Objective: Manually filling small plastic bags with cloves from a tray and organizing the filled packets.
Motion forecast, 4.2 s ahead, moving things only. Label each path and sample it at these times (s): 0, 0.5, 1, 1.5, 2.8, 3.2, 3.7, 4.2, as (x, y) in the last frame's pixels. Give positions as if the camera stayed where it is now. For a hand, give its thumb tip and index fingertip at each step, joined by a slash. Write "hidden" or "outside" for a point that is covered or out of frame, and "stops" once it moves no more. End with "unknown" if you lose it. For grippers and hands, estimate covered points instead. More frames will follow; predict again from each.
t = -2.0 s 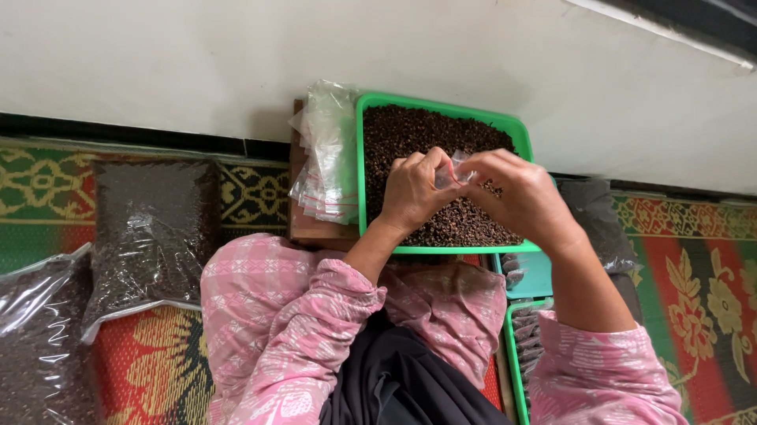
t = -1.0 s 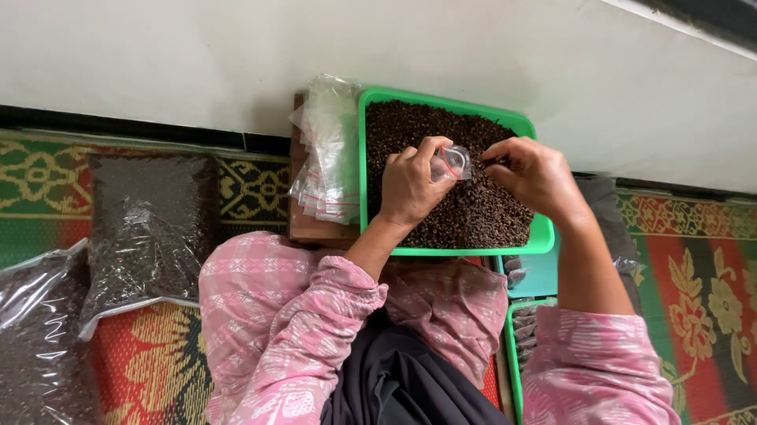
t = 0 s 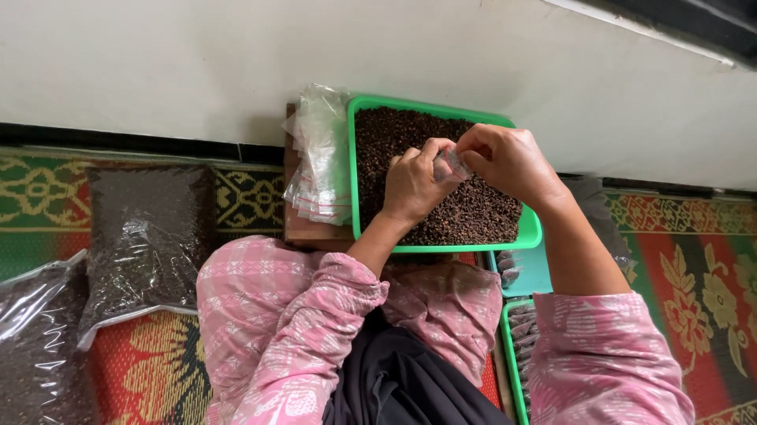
right hand: (464, 160)/(461, 150) (470, 138)/(462, 128) (453, 199)/(454, 177) (476, 163)/(471, 145) (448, 207)/(458, 166) (479, 173)/(475, 151) (465, 151)/(456, 133) (488, 237)/(494, 202)

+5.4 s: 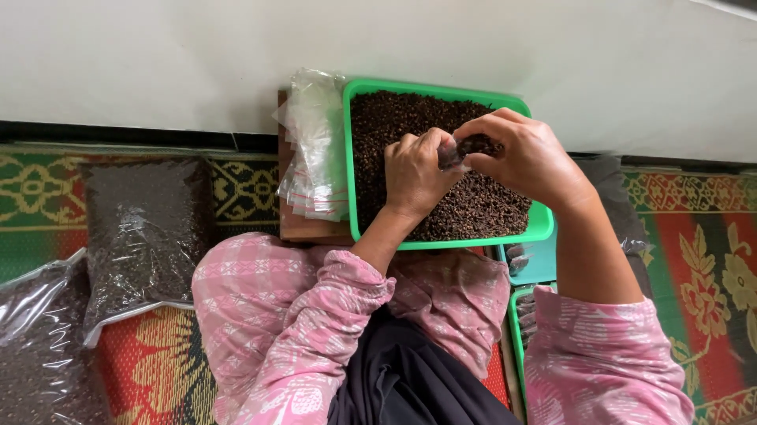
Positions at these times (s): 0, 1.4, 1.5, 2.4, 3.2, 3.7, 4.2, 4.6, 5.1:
small clear zip bag: (451, 155) (481, 146) (486, 150) (482, 148) (492, 178) (626, 153) (582, 252) (539, 275) (523, 272)
left hand: (462, 166)/(446, 150) (481, 179)/(481, 138) (485, 181)/(487, 142) (481, 170)/(480, 146) (496, 168)/(497, 158) (464, 219)/(472, 205) (452, 220)/(460, 215) (448, 225)/(454, 218) (445, 226)/(452, 217)
right hand: (468, 162)/(458, 133) (516, 152)/(514, 144) (508, 166)/(507, 148) (512, 162)/(514, 126) (496, 163)/(499, 151) (632, 155)/(631, 150) (581, 257)/(579, 256) (542, 278)/(538, 276) (516, 282)/(517, 271)

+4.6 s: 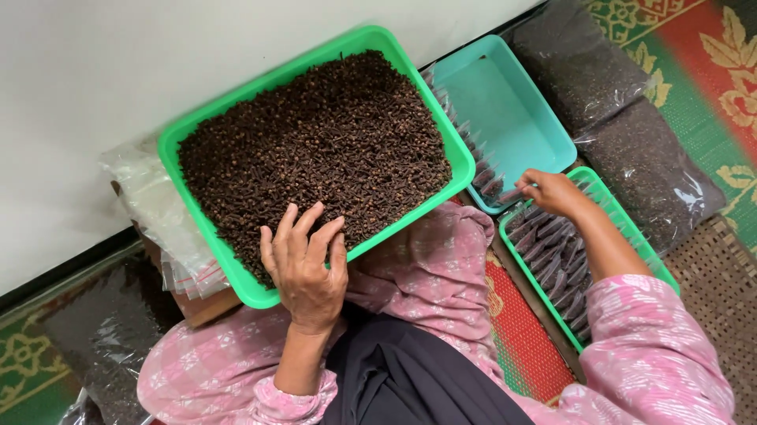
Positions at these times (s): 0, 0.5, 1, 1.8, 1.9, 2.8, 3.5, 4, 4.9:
small clear zip bag: (512, 195) (498, 195) (492, 194) (485, 204) stops
small clear zip bag: hidden hidden hidden hidden hidden (183, 252) (149, 266) (255, 210) (261, 213)
left hand: (341, 232)/(341, 223) (340, 233)/(340, 222) (340, 234)/(338, 223) (341, 238)/(338, 222) (336, 238)/(338, 223) (218, 261)/(203, 281) (143, 284)/(161, 269) (239, 196)/(242, 219) (263, 202)/(264, 213)
right hand: (523, 190)/(520, 189) (502, 203)/(500, 190) (503, 200)/(503, 193) (493, 199)/(495, 178) (509, 182)/(506, 165) (455, 217)/(446, 208) (459, 221)/(451, 210) (334, 239)/(334, 217) (271, 222)/(267, 222)

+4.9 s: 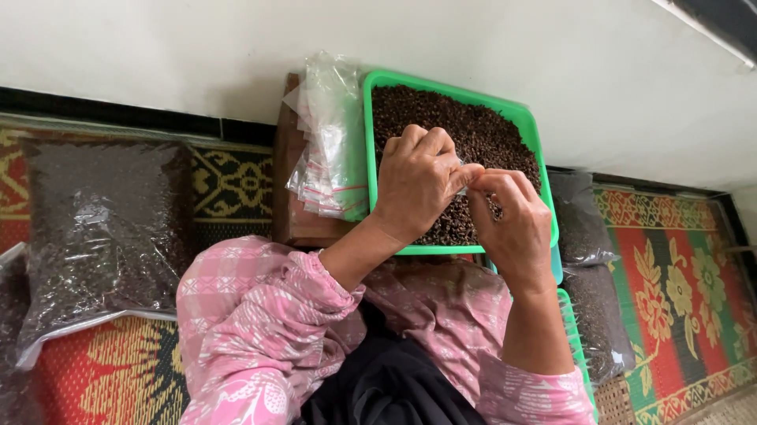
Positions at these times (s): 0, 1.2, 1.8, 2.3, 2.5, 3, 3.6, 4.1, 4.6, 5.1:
small clear zip bag: (464, 177) (474, 178) (476, 179) (499, 154) (495, 159) (476, 197) (466, 193) (450, 167) (437, 164) (415, 149)
left hand: (482, 169)/(448, 179) (468, 181)/(456, 182) (471, 177)/(457, 186) (460, 169)/(449, 170) (461, 181)/(474, 104) (485, 212)/(474, 183) (474, 197)/(469, 164) (469, 175)/(453, 145) (457, 174)/(440, 142) (438, 159)/(419, 123)
right hand: (471, 188)/(474, 185) (486, 190)/(490, 173) (470, 201)/(475, 174) (500, 187)/(515, 199) (500, 195)/(516, 205) (477, 217)/(479, 199) (468, 204)/(470, 179) (517, 206)/(529, 163) (482, 179)/(494, 142) (393, 212)/(393, 187)

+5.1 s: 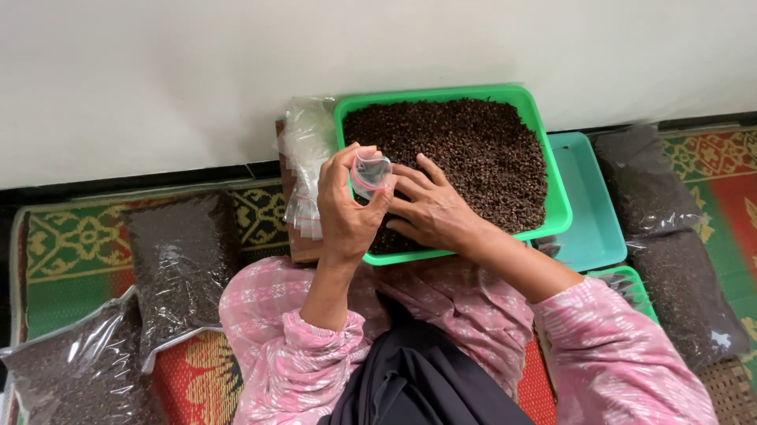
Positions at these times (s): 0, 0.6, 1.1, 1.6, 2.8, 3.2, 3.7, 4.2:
small clear zip bag: (371, 174) (371, 181) (381, 186) (429, 159) (445, 153) (447, 153) stops
left hand: (397, 178)/(370, 151) (395, 184)/(370, 159) (405, 190)/(383, 163) (448, 167)/(431, 141) (455, 164)/(440, 146) (460, 161)/(443, 148) (458, 161)/(438, 146) (458, 165)/(441, 141)
right hand: (386, 225)/(381, 202) (439, 162)/(441, 153) (408, 244)/(401, 238) (484, 183)/(480, 179) (455, 154)/(445, 137) (481, 136)/(472, 111) (483, 215)/(493, 156) (482, 173)/(474, 147)

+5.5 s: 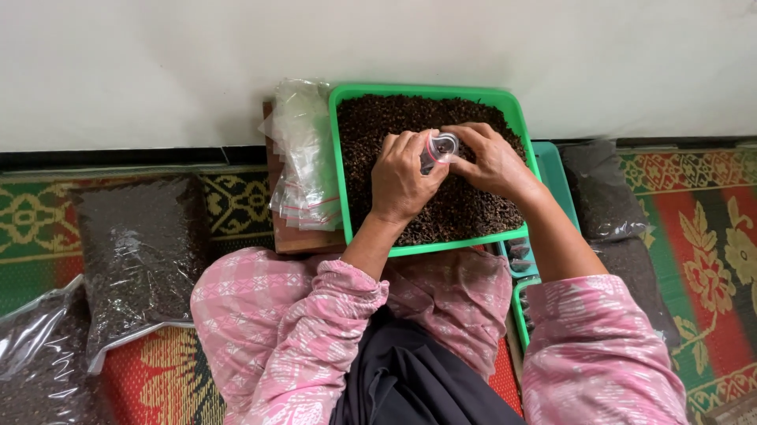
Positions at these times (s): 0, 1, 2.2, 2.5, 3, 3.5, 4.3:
small clear zip bag: (439, 150) (439, 150) (438, 151) (442, 150) (440, 147) (449, 149) (478, 140)
left hand: (450, 159)/(433, 134) (447, 164)/(434, 136) (452, 165)/(432, 135) (453, 160)/(434, 136) (453, 158)/(433, 141) (469, 172)/(442, 138) (454, 147)/(451, 117)
right hand: (438, 162)/(441, 126) (449, 146)/(438, 128) (450, 180)/(451, 150) (476, 154)/(472, 133) (460, 148)/(444, 122) (475, 150)/(472, 141) (515, 150)/(507, 145)

